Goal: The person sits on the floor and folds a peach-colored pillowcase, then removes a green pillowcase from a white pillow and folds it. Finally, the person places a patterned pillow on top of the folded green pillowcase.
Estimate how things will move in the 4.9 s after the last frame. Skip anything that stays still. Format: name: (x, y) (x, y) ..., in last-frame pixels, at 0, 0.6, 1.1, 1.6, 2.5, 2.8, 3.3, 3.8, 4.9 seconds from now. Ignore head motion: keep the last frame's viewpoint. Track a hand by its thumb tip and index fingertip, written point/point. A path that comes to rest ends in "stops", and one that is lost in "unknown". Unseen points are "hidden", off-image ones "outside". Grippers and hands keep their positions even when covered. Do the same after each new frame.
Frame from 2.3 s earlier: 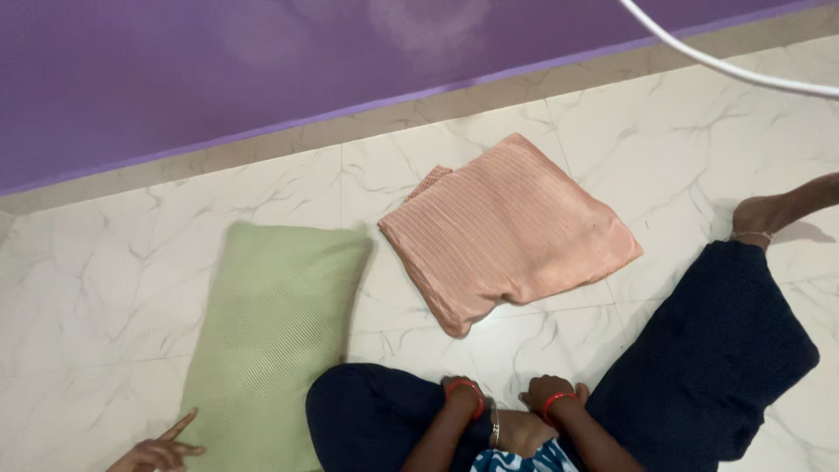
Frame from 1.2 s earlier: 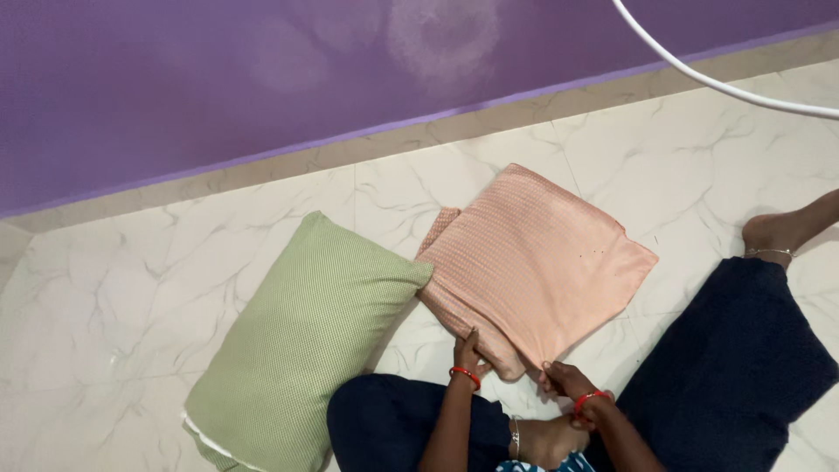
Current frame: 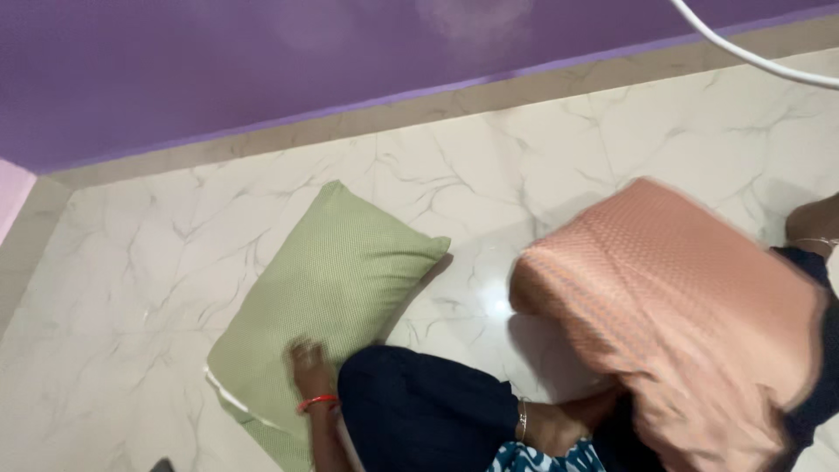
peach pillowcase: (675, 315) outside outside stops
green checked pillowcase: (321, 312) (316, 308) (422, 295) (481, 287) (487, 271) (482, 272) (497, 270) (504, 263) (479, 262)
white pillow: (225, 393) (232, 409) (379, 402) (438, 414) (452, 396) (461, 398) (465, 392) (492, 381) (461, 375)
left hand: (318, 341)/(314, 335) (275, 378)/(291, 381) (478, 348)/(472, 354) (540, 419)/(536, 400) (518, 383)/(517, 354) (562, 405)/(566, 375) (541, 392)/(533, 376) (552, 391)/(556, 370) (537, 355)/(537, 347)
right hand: (704, 366)/(686, 360) (770, 397)/(781, 398) (667, 348)/(670, 333) (535, 382)/(541, 399) (564, 353)/(563, 336) (565, 344)/(561, 336) (581, 349)/(582, 348) (578, 346)/(575, 323) (569, 339)/(560, 338)

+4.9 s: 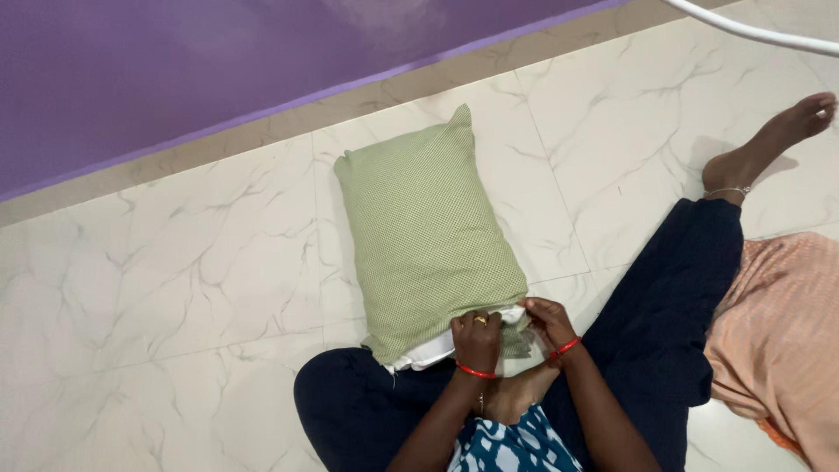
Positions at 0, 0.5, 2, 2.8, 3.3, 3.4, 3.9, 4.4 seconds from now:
green checked pillowcase: (427, 236) (426, 228) (453, 247) (466, 247) (462, 245) (461, 242) (481, 230) (471, 224)
white pillow: (427, 351) (430, 349) (507, 361) (538, 359) (512, 364) (493, 380) (456, 366) (487, 360)
left hand: (498, 320)/(496, 313) (506, 339)/(504, 331) (413, 363)/(402, 344) (451, 358)/(436, 359) (434, 358)/(420, 338) (438, 357)/(411, 331) (454, 292)/(413, 255) (453, 323)/(407, 294)
right hand: (529, 300)/(520, 301) (522, 300)/(527, 281) (430, 406)/(417, 364) (466, 395)/(455, 372) (493, 392)/(488, 372) (504, 395)/(497, 377) (490, 423)/(477, 413) (457, 343)/(451, 323)

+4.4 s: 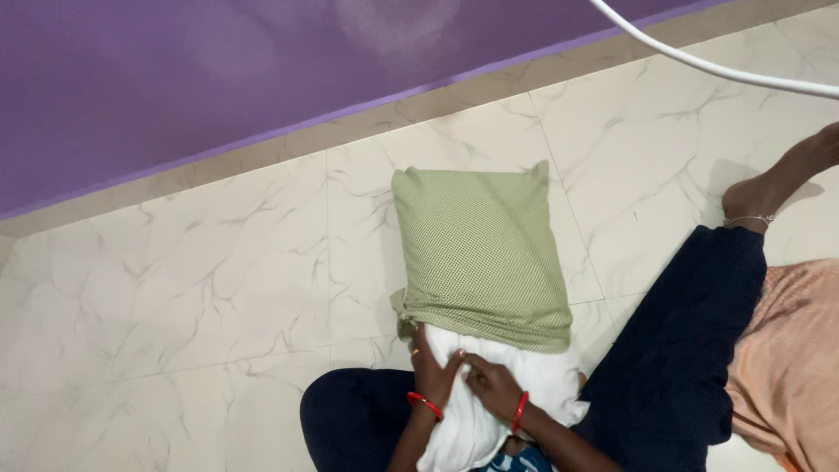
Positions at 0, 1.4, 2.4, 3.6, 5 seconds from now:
green checked pillowcase: (482, 252) (479, 261) (431, 275) (490, 201) (506, 253)
white pillow: (498, 391) (529, 429) (495, 433) (515, 337) (488, 395)
left hand: (464, 352)/(418, 321) (495, 398)/(492, 369) (452, 358)/(429, 336) (471, 330)/(455, 311) (512, 428)/(492, 385)
right hand: (468, 373)/(462, 351) (528, 379)/(528, 363) (440, 462)/(435, 422) (537, 356)/(541, 333) (479, 406)/(489, 349)

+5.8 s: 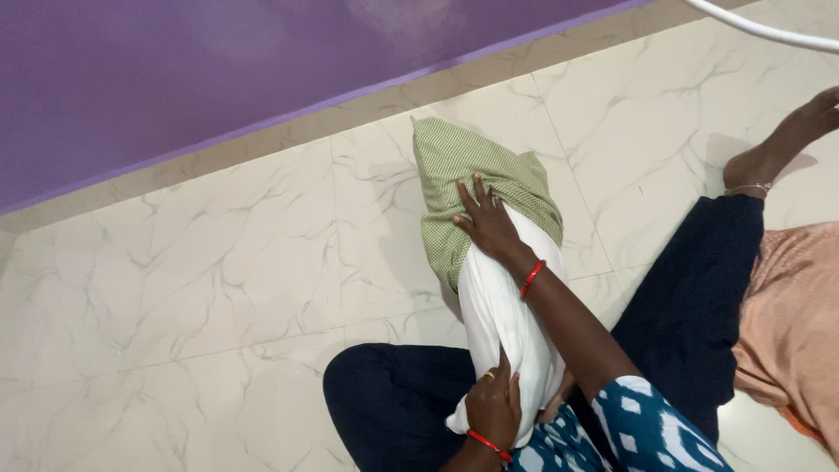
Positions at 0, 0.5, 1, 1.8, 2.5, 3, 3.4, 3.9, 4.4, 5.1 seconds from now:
green checked pillowcase: (480, 184) (468, 188) (468, 188) (422, 240) (411, 211) (480, 163) (480, 163) (480, 163) (608, 213) (591, 178)
white pillow: (509, 315) (484, 307) (489, 306) (525, 357) (496, 331) (533, 287) (490, 268) (483, 316) (486, 325) (537, 297)
left hand: (516, 379)/(502, 347) (463, 339)/(425, 308) (487, 341)/(439, 309) (488, 314)/(429, 260) (446, 227)/(385, 192) (464, 293)/(470, 302) (461, 220)/(419, 217) (498, 305)/(460, 291) (528, 330)/(499, 318) (525, 336)/(507, 323)
right hand: (454, 218)/(459, 182) (537, 284)/(545, 260) (545, 286)/(548, 297) (493, 388)/(482, 347) (485, 398)/(477, 361) (579, 283)/(609, 262) (505, 349)/(526, 310) (538, 329)/(535, 325) (543, 278)/(578, 222) (626, 179)/(641, 169)

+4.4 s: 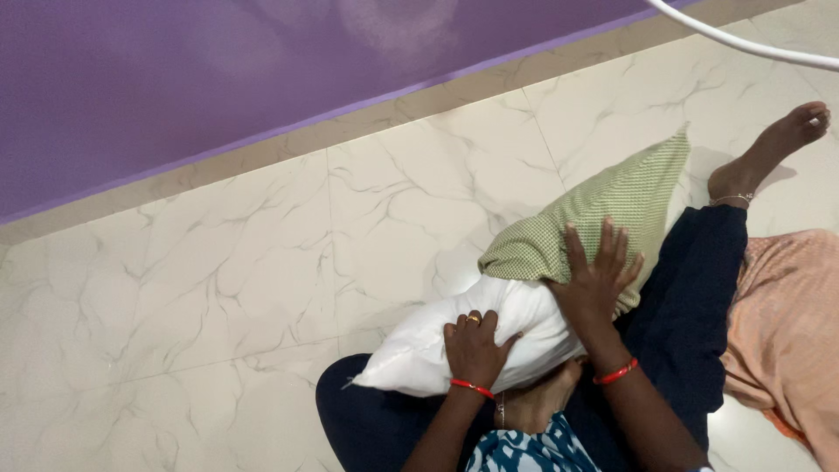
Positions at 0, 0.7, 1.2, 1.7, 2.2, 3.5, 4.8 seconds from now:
green checked pillowcase: (596, 220) (580, 187) (617, 259) (606, 232) (609, 280) (667, 273) (504, 271)
white pillow: (478, 330) (528, 302) (495, 255) (473, 270) (473, 270) (472, 274) (469, 246)
left hand: (519, 335)/(491, 323) (517, 341)/(499, 328) (427, 271)/(394, 255) (497, 333)/(492, 331) outside (499, 345)/(498, 342) (510, 354)/(504, 347)
right hand: (534, 283)/(568, 229) (613, 187)/(627, 178) (635, 233)/(647, 233) (572, 277)/(619, 248) (578, 343)/(593, 323) (683, 270)/(690, 247) (549, 295)/(549, 278)

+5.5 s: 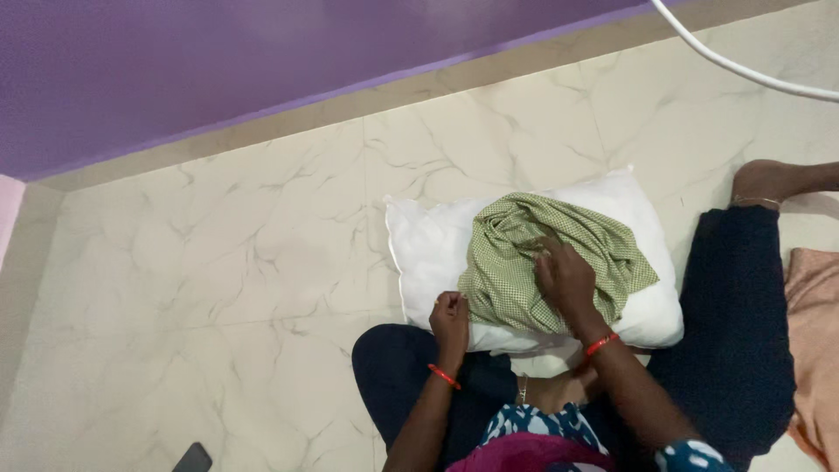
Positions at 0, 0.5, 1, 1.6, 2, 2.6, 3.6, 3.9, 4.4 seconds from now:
green checked pillowcase: (551, 262) (559, 232) (579, 153) (546, 236) (556, 231) (571, 287) (558, 287) (575, 291) (529, 330)
left hand: (472, 300)/(466, 302) (312, 284)/(310, 279) (281, 202)/(271, 201) (397, 314)/(400, 308) (372, 308)/(366, 304) (410, 311)/(396, 294) (377, 281)/(379, 275) (402, 314)/(406, 312) (336, 324)/(343, 309)
right hand: (535, 257)/(540, 238) (822, 204)/(798, 193) outside (725, 268)/(706, 258) (754, 267)/(778, 269) (744, 293)/(752, 284) (432, 314)/(427, 295) (454, 342)/(453, 340) (666, 257)/(657, 233)

